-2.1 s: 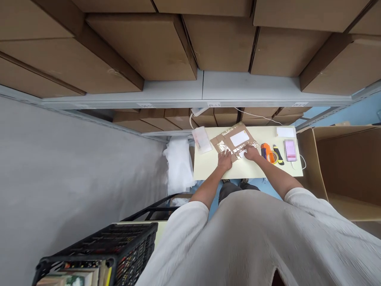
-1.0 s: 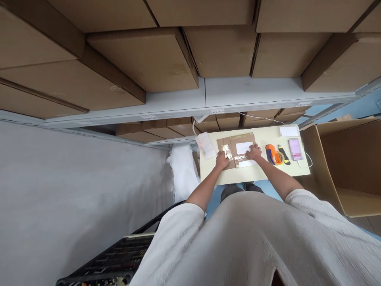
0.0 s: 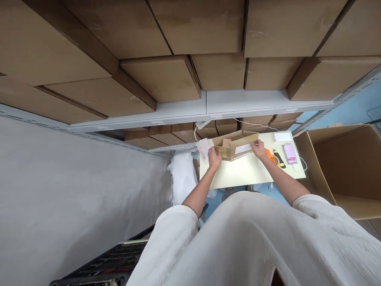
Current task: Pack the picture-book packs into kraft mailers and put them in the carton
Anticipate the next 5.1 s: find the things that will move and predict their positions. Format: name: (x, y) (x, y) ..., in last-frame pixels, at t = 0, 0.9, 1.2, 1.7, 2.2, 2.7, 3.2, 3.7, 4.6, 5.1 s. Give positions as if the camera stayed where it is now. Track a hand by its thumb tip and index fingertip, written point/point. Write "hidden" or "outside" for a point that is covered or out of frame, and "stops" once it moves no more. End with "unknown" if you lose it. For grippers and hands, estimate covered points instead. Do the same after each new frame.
small kraft box with white label: (235, 146) (237, 149) (237, 149) (238, 152) (242, 152) (243, 157) stops
orange and blue tape dispenser: (270, 156) (270, 156) (270, 156) (270, 156) (270, 156) (270, 156) (270, 156) (267, 157) (261, 141) (250, 146)
left hand: (218, 152)/(217, 148) (224, 155)/(220, 146) (226, 156)/(218, 143) (228, 153)/(225, 144) (233, 152)/(232, 146) (233, 158)/(233, 151) (243, 162)/(246, 155) stops
right hand: (251, 144)/(253, 142) (254, 141)/(248, 145) (253, 142)/(248, 146) (251, 150)/(252, 137) (256, 151)/(253, 142) (256, 157)/(253, 148) (253, 156)/(250, 148) (263, 161)/(266, 161) (266, 146)/(263, 146) (253, 151)/(254, 148)

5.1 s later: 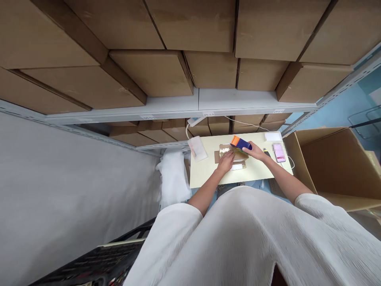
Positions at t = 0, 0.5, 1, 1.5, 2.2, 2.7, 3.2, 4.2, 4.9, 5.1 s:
orange and blue tape dispenser: (241, 144) (243, 144) (243, 145) (245, 146) (246, 147) (239, 148) (239, 149) stops
left hand: (233, 158)/(237, 154) (232, 157)/(237, 155) (231, 157)/(236, 153) (233, 147)/(231, 144) (237, 147)/(233, 143) (229, 149)/(222, 144) unknown
right hand: (243, 148)/(245, 146) (246, 152)/(248, 146) (246, 152)/(247, 144) (248, 153)/(248, 146) (250, 154)/(250, 146) (245, 155)/(246, 148) (245, 155)/(245, 149) (244, 155)/(242, 149) (244, 157)/(243, 151) (247, 158)/(245, 150)

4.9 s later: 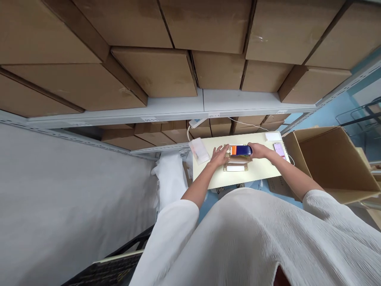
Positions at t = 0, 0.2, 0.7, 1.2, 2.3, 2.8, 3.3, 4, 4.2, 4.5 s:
small kraft box with white label: (236, 160) (236, 160) (236, 157) (235, 157) (235, 157) (235, 157) (235, 158) (235, 158) (235, 157) (236, 150)
orange and blue tape dispenser: (240, 150) (242, 151) (274, 152) (264, 155) (253, 152) (257, 153) (260, 154) (264, 156) stops
left hand: (230, 160)/(230, 146) (229, 159)/(230, 145) (228, 158)/(228, 145) (228, 158)/(228, 145) (231, 159)/(229, 144) (230, 159)/(228, 144) (230, 159)/(228, 144) (233, 151)/(225, 146) (228, 150)/(225, 147) (225, 144)/(224, 142)
right hand: (249, 157)/(248, 151) (252, 158)/(249, 150) (281, 158)/(277, 152) (273, 159)/(268, 153) (258, 159)/(255, 153) unknown

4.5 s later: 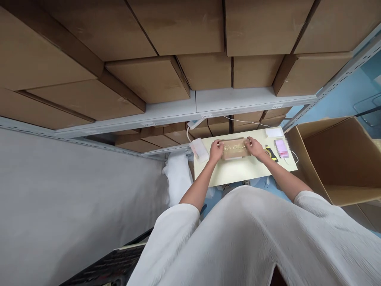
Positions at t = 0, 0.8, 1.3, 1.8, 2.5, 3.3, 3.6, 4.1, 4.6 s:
pink wrapped picture-book pack: (199, 149) (199, 149) (199, 149) (199, 149) (199, 149) (199, 149) (199, 149) (201, 150) (221, 135)
left hand: (222, 143)/(221, 141) (224, 152)/(214, 147) (219, 150)/(211, 147) (225, 157)/(227, 151) (227, 167)/(227, 157) (199, 154)/(194, 155) (201, 155)/(195, 156) (204, 155)/(200, 153) (212, 145)/(211, 142)
right hand: (246, 143)/(246, 139) (243, 151)/(245, 145) (251, 146)/(249, 143) (243, 152)/(238, 150) (242, 164)/(239, 148) (243, 163)/(239, 145) stops

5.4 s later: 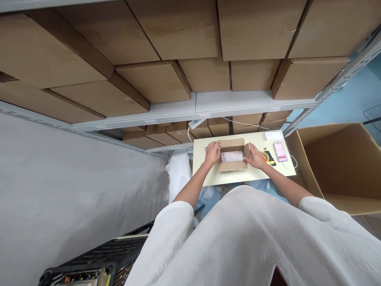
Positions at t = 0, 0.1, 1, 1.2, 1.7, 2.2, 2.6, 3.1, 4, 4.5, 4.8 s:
orange and blue tape dispenser: (263, 157) (263, 157) (263, 157) (263, 157) (263, 157) (256, 155) (256, 156) (257, 145) (233, 146) (242, 147) (243, 148)
left hand: (218, 150)/(221, 144) (215, 150)/(215, 144) (222, 160)/(221, 149) (221, 158)/(218, 145) (223, 160)/(227, 153) (224, 161)/(228, 155) (224, 161)/(227, 155) (224, 161)/(227, 154) (224, 161)/(228, 154) (224, 154)/(227, 150) (234, 146)/(230, 144)
right hand: (244, 158)/(248, 143) (247, 152)/(249, 143) (246, 150)/(243, 148) (244, 145)/(245, 139) (241, 151)/(239, 152) (256, 158)/(257, 158) (257, 163)/(258, 161) (260, 147)/(259, 148) (238, 150)/(240, 147) (242, 154)/(250, 147) (243, 154)/(251, 148)

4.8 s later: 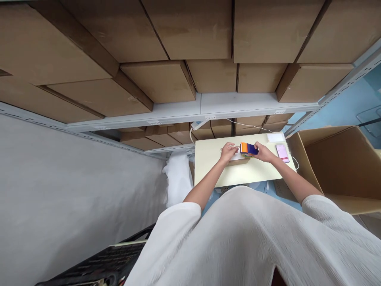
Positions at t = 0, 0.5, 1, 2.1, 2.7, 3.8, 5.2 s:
orange and blue tape dispenser: (249, 149) (249, 150) (247, 150) (238, 149) (232, 150) (233, 151) (264, 150)
left hand: (239, 147)/(235, 145) (240, 147)/(235, 146) (239, 150)/(234, 146) (216, 152)/(210, 147) (217, 156)/(212, 152) (227, 161)/(227, 148) (227, 161)/(226, 149)
right hand: (249, 155)/(256, 149) (251, 155)/(256, 149) (251, 156)/(251, 146) (247, 153)/(245, 148) (244, 153)/(240, 148) (244, 156)/(241, 150) (271, 155)/(268, 149)

